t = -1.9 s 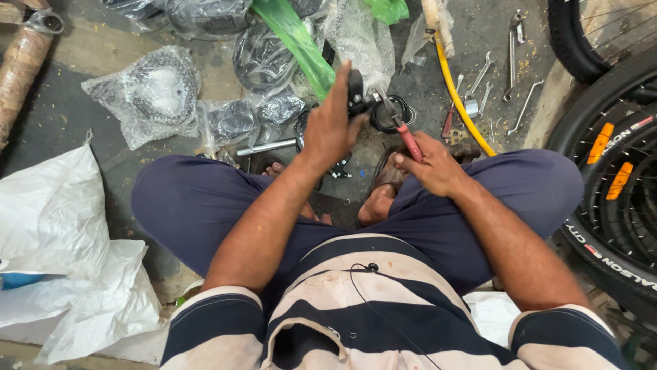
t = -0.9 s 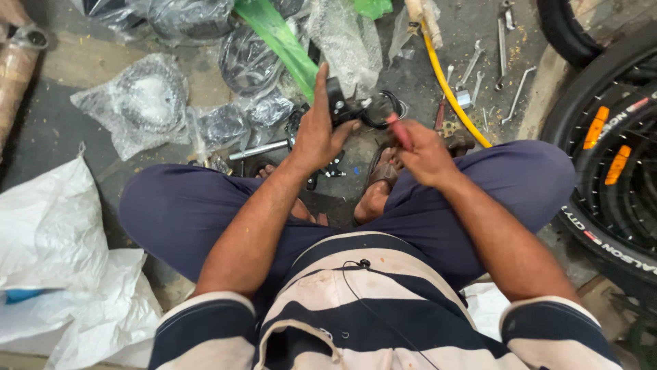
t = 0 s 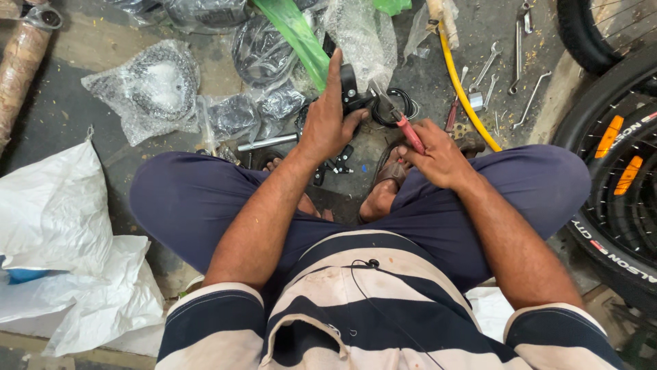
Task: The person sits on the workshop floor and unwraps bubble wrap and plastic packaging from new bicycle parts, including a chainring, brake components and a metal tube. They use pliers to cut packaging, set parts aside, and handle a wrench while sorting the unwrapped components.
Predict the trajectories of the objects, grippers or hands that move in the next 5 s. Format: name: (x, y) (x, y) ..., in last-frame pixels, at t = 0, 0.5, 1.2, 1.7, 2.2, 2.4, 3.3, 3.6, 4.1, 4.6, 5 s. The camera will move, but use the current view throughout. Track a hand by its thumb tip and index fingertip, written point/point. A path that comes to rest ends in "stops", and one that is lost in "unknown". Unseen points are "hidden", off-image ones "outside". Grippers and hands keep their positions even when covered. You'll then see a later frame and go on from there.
red-handled pliers: (402, 123) (393, 128) (394, 125) (357, 139) (355, 159) (356, 162) (354, 156) (355, 156) stops
black brake lever: (350, 90) (351, 98) (347, 101) (338, 115) (315, 121) (315, 121) (315, 121) (315, 121) hidden hidden hidden
long green plastic bag: (298, 36) (298, 36) (298, 36) (298, 36) (298, 36) (298, 36) (298, 36) (298, 36) outside (265, 43) (344, 132)
left hand: (364, 114)/(330, 51) (355, 119)/(338, 64) (370, 126)/(337, 58) (341, 107)/(318, 79) (475, 229)/(481, 203) (573, 333)/(582, 312) (514, 336)/(532, 324) (535, 325)/(553, 315) (368, 167)/(371, 147) (309, 89)/(282, 35) (318, 65)/(329, 54)
right hand: (401, 154)/(409, 140) (396, 154)/(399, 153) (403, 150)/(405, 128) (350, 159)/(362, 145) (349, 145)/(356, 143) (350, 148)/(349, 143) (354, 145)/(358, 142) (354, 143)/(359, 140) (321, 94)/(323, 82) (304, 51)/(298, 37) (332, 110)/(327, 114)

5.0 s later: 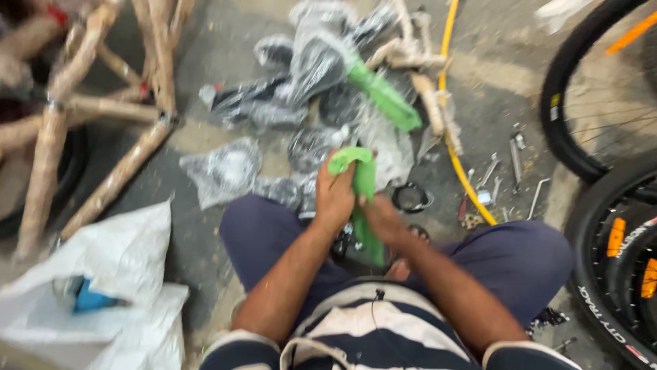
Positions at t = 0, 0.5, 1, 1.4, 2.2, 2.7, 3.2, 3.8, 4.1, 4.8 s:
long green plastic bag: (365, 200) (476, 229) (591, 202) (417, 192) (398, 202) (398, 202) (398, 202) (398, 202) (398, 202) (400, 187)
long green plastic bag: (382, 95) (382, 95) (382, 95) (382, 95) (382, 95) (380, 187) (473, 227) (517, 196) (411, 191) (413, 187)
torn green plastic scrap: hidden hidden (100, 314) (325, 163) (327, 163) hidden hidden (254, 221) (301, 160) hidden
left hand: (352, 163)/(359, 157) (344, 296)/(353, 287) (219, 292)/(231, 250) (332, 154)/(320, 157) (346, 154)/(334, 156) (378, 133)/(384, 130) (356, 331)/(348, 317) (250, 224)/(251, 227) (300, 161)/(309, 152) (328, 159)/(323, 157)
right hand: (360, 197)/(356, 200) (383, 259)/(385, 248) (498, 189)/(497, 183) (374, 209)/(376, 200) (405, 91)/(409, 110) (405, 125)/(410, 110) (400, 282)/(399, 267) (469, 220)/(469, 210) (393, 217)/(388, 214) (377, 224)/(370, 208)

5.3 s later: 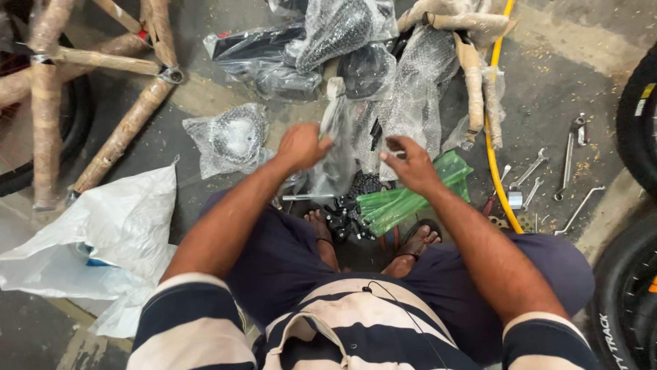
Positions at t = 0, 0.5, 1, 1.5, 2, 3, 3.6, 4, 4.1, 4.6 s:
torn green plastic scrap: hidden (367, 224) (350, 206) (337, 215) (337, 210) (263, 148) (313, 169) (325, 187) (321, 197) (219, 235)
clear plastic bag: (335, 144) (378, 225) (377, 240) (376, 240) (383, 241) (385, 222) (364, 198) (365, 199) (369, 190) (370, 189)
black chainring with crank: (334, 159) (380, 240) (379, 248) (376, 244) (379, 245) (388, 223) (364, 207) (367, 205) (372, 197) (372, 194)
left hand: (329, 141)/(319, 141) (387, 222)/(368, 212) (368, 190)/(365, 182) (355, 194)/(354, 185) (349, 195)/(345, 187) (284, 137)/(282, 132) (328, 167)/(337, 162) (338, 155)/(341, 163) (324, 151)/(331, 161) (106, 250)/(110, 254)
right hand: (380, 153)/(385, 139) (378, 176)/(373, 165) (365, 215)/(362, 178) (359, 202)/(363, 175) (358, 205)/(371, 189) (375, 207)/(381, 196) (361, 194)/(360, 181) (365, 192)/(365, 178) (368, 190)/(370, 176) (372, 184)/(370, 169)

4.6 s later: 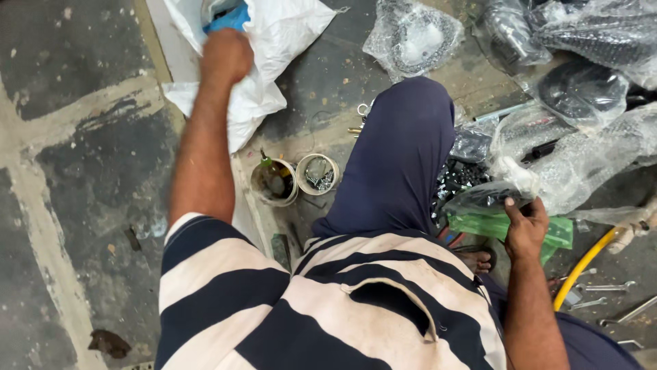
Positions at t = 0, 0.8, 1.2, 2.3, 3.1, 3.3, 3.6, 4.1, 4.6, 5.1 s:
torn green plastic scrap: (374, 119) (223, 53) (234, 32) (267, 73) stops
clear plastic bag: (495, 195) (492, 201) (494, 202) (486, 204) (501, 212) (503, 208) (492, 206) (498, 213) (507, 226) (491, 228)
black chainring with crank: (491, 200) (486, 205) (489, 206) (474, 210) hidden hidden hidden hidden (499, 222) (505, 217)
left hand: (254, 39)/(249, 46) outside/(215, 8) (256, 18)/(238, 20) (475, 157)/(496, 130) (529, 211)/(527, 198) (524, 208)/(524, 196) (528, 198)/(509, 187) (520, 193)/(512, 176) (521, 215)/(519, 206) (516, 226)/(521, 220)
right hand: (505, 194)/(516, 182) (503, 203)/(515, 190) (503, 206)/(516, 192) (489, 208)/(500, 197) (514, 209)/(523, 207) (525, 211)/(529, 208) (492, 205)/(507, 204) (501, 242)/(508, 248) (481, 239)/(491, 234) (464, 211)/(467, 211)

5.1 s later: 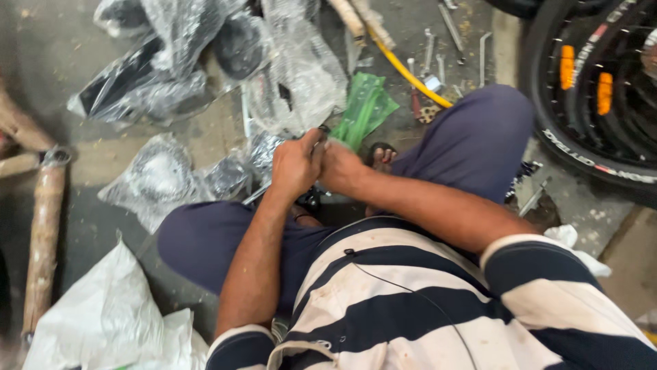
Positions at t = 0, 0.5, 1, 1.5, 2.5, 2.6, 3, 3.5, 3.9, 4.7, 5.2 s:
clear plastic bag: (334, 156) (356, 127) (320, 111) (340, 167) (361, 199) (360, 200) (358, 199) (341, 196) (360, 187) (382, 184) (321, 168)
black chainring with crank: (324, 144) (328, 130) (329, 114) (376, 61) (364, 76) (377, 74) (470, 30) (512, 118) (487, 89) (487, 78) (487, 78)
black crank arm: hidden hidden hidden hidden (322, 141) (325, 142) (315, 159) (303, 150) (316, 145) (349, 114) (375, 90)
left hand: (326, 146)/(323, 139) (261, 104)/(253, 101) (241, 103)/(249, 110) (317, 130)/(316, 112) (346, 139)/(344, 138) (342, 140)/(337, 143) (322, 141)/(325, 154) (294, 136)/(307, 143) (309, 135)/(317, 136) (363, 109)/(356, 111) (373, 146)/(372, 131)
right hand: (319, 169)/(320, 165) (365, 140)/(363, 126) (362, 175)/(369, 163) (389, 122)/(378, 123) (358, 133)/(354, 128) (358, 131)/(353, 125) (445, 88)/(449, 87) (504, 148)/(523, 129) (478, 113)/(485, 105) (374, 135)/(361, 127) (374, 120)/(372, 113)

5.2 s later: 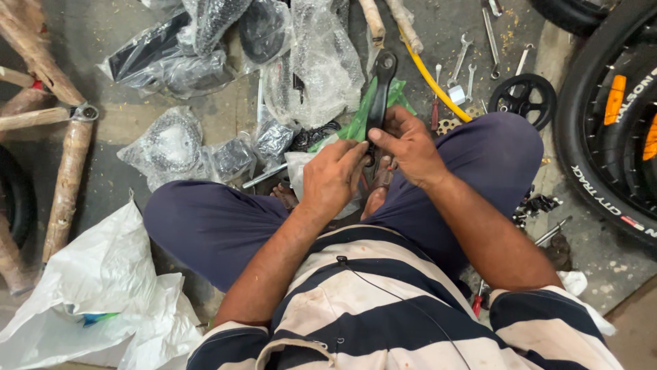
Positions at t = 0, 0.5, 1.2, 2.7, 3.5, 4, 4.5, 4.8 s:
long green plastic bag: (392, 105) (392, 105) (392, 105) (392, 105) (383, 124) (383, 118) (375, 133) (374, 134)
clear plastic bag: (308, 175) (297, 182) (325, 157) (51, 328) hidden hidden hidden hidden
black crank arm: (378, 103) (498, 61) hidden hidden hidden hidden hidden hidden
plastic-wrapped black chainring: (264, 30) (264, 30) (264, 30) (264, 30) (264, 30) (264, 30) (264, 30) (260, 13)
left hand: (365, 161)/(366, 146) (350, 186)/(345, 174) (241, 126)/(238, 127) (59, 320)/(56, 325) (48, 301)/(46, 298) (8, 213)/outside (286, 56)/(273, 36) (274, 35)/(267, 33)
right hand: (373, 132)/(374, 125) (501, 58)/(504, 69) (524, 112)/(535, 88) (357, 146)/(355, 126) (353, 184)/(344, 167) (336, 153)/(328, 129) (339, 179)/(334, 157) (338, 179)/(332, 157)

